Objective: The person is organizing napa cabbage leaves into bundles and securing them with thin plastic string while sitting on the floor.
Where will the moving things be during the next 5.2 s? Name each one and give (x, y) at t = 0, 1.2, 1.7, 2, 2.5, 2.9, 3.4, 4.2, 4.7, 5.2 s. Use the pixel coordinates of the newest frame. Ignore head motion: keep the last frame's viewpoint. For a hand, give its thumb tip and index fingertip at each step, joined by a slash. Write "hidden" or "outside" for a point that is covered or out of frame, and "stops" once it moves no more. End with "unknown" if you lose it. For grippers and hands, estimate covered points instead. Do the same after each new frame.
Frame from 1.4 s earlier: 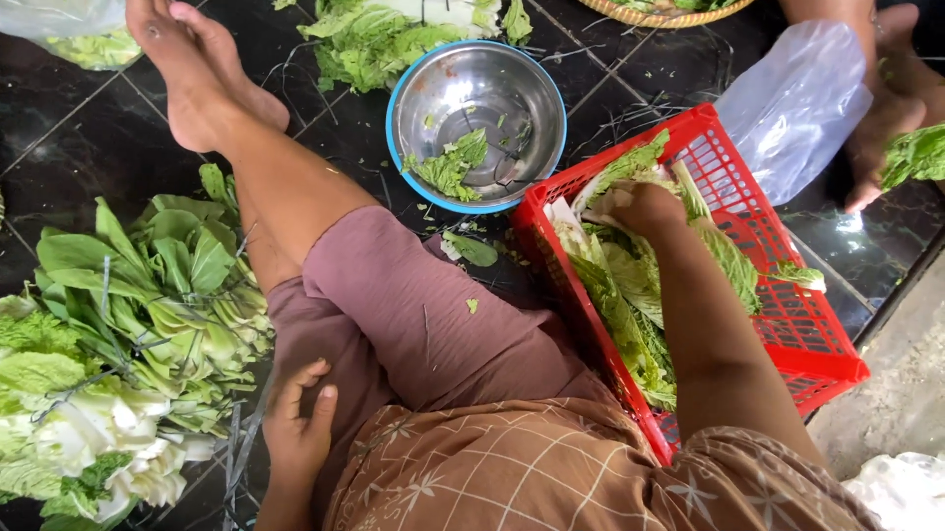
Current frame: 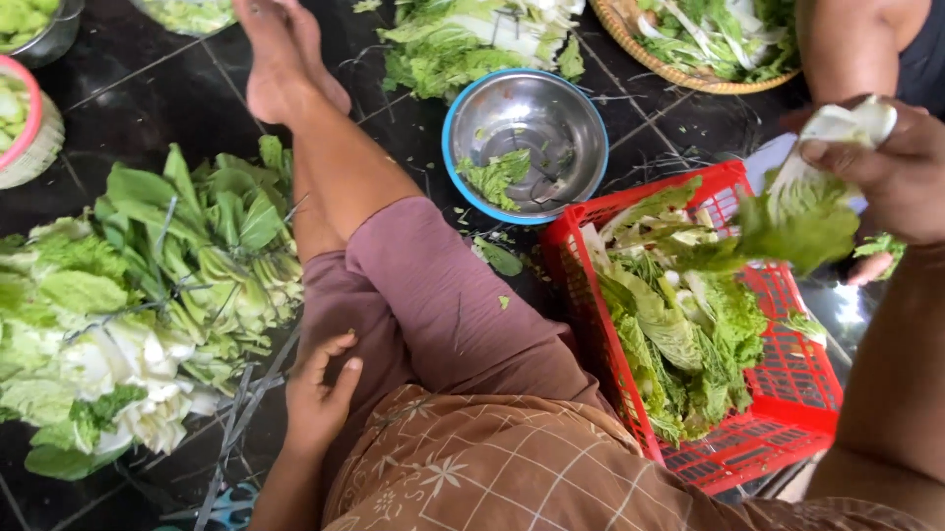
bunch of napa cabbage leaves: (805, 199) (380, 328) (471, 173) (504, 148) (371, 291) (369, 301) stops
thin plastic string: (456, 320) hidden (403, 295) (439, 322) (394, 353) (355, 381) (399, 363) (408, 347) stops
left hand: (355, 361)/(351, 340) (371, 469)/(366, 448) (383, 315)/(384, 313) (389, 330)/(383, 335) (358, 374)/(349, 359) (335, 403)/(322, 381) (317, 401)/(308, 396) (324, 397)/(317, 395) (329, 393)/(318, 388) (325, 382)/(325, 365)
right hand: (807, 146)/(795, 123) (421, 362)/(386, 394) (469, 181)/(474, 171) (502, 175)/(502, 161) (403, 370)/(373, 380) (368, 388)/(362, 373) (470, 342)/(459, 315) (549, 235)/(532, 239) (545, 292)/(526, 268) (394, 241)/(381, 236)

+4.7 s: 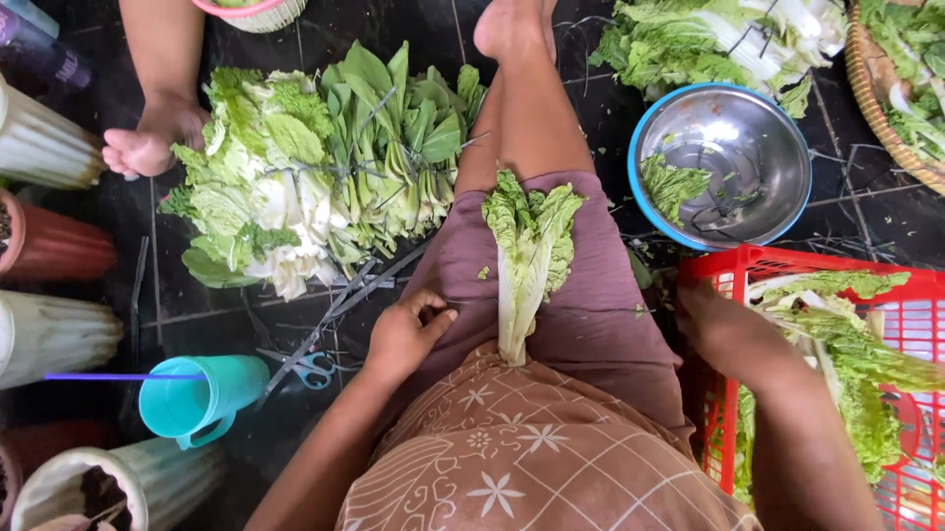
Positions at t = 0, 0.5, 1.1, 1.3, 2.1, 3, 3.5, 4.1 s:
left hand: (453, 317)/(443, 309) (461, 306)/(464, 291) (466, 301)/(460, 295) (458, 299)/(454, 300) (456, 287)/(409, 242) (557, 291)/(559, 290) (544, 285)/(550, 289) (544, 286)/(550, 288)
right hand: (697, 320)/(682, 289) (569, 210)/(561, 200) (592, 216)/(589, 206) (686, 218)/(687, 204) (643, 312)/(632, 287) (625, 247)/(615, 234) (666, 292)/(691, 253) (583, 293)/(590, 266)

